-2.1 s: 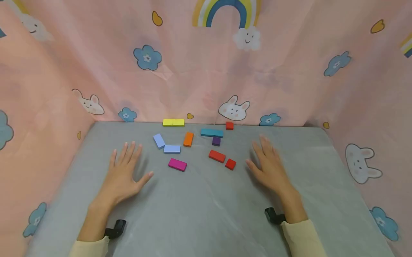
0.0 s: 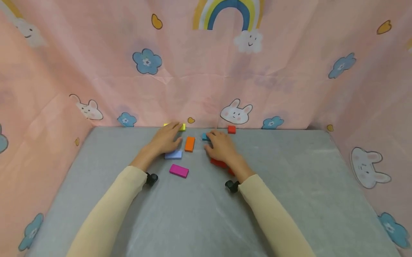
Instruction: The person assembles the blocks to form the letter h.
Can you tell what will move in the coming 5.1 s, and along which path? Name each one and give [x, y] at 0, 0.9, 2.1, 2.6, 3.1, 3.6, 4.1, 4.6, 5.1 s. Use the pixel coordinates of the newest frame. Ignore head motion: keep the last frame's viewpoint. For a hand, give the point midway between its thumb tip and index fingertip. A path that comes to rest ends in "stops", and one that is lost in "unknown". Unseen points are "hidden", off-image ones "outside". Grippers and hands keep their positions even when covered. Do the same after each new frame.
long yellow block: [177, 126] [177, 135] [167, 159] [166, 182] [171, 200] [173, 207] [169, 216] [178, 224] [182, 226]
long teal block: [205, 136] [207, 143] [208, 147] [206, 163] [204, 176] [204, 181] [205, 178] [205, 178] [199, 178]
left hand: [189, 130] [185, 135] [178, 157] [177, 179] [184, 194] [186, 202] [179, 215] [187, 224] [190, 226]
right hand: [212, 139] [212, 142] [211, 147] [209, 164] [206, 179] [204, 182] [206, 179] [207, 179] [202, 180]

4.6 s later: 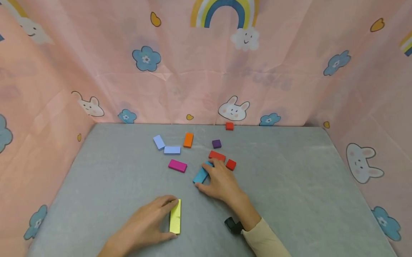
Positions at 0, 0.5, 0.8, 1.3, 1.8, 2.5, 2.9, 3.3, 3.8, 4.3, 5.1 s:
long yellow block: [176, 216] [180, 218] [177, 222] stops
long teal block: [203, 173] [197, 173] [185, 180] [177, 186] [179, 184] [179, 190] stops
left hand: [185, 216] [188, 218] [186, 223] [185, 226] [186, 226] [186, 227] [186, 227] [188, 225] [187, 211] stops
right hand: [205, 174] [199, 175] [189, 180] [181, 186] [183, 186] [182, 191] [183, 192] [183, 191] [190, 180] [194, 175] [179, 168]

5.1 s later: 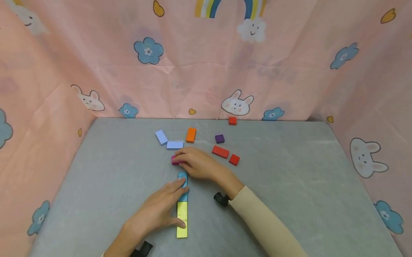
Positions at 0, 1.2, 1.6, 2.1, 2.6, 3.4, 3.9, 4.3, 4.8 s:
right hand: [183, 164] [187, 161] [187, 164] [186, 164] [186, 165] [181, 153] [176, 146] [172, 148] [171, 150]

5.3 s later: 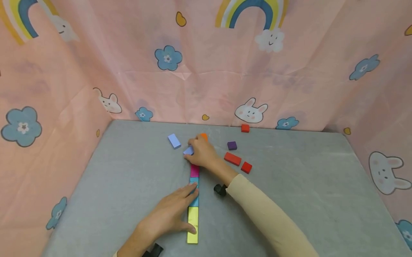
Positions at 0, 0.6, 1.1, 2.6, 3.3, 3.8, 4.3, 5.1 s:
right hand: [192, 151] [198, 150] [199, 154] [198, 156] [197, 155] [188, 145] [178, 144] [179, 145]

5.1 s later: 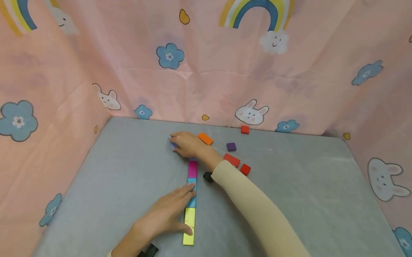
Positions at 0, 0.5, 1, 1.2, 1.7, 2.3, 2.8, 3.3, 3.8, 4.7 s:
pale blue block: [173, 143] [176, 144] [189, 155] [195, 162] [213, 178] [225, 196] [222, 215] [225, 222] [231, 227] [234, 233]
right hand: [178, 144] [179, 143] [193, 155] [198, 162] [216, 178] [226, 196] [224, 215] [227, 223] [232, 229] [234, 234]

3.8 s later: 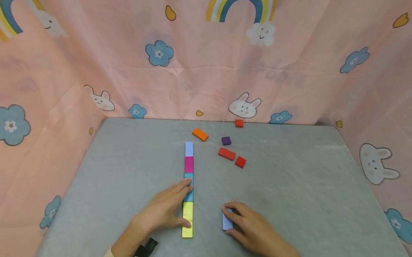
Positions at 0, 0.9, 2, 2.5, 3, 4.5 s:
right hand: [228, 220] [231, 225] [233, 223] [243, 203] [238, 183] [229, 160]

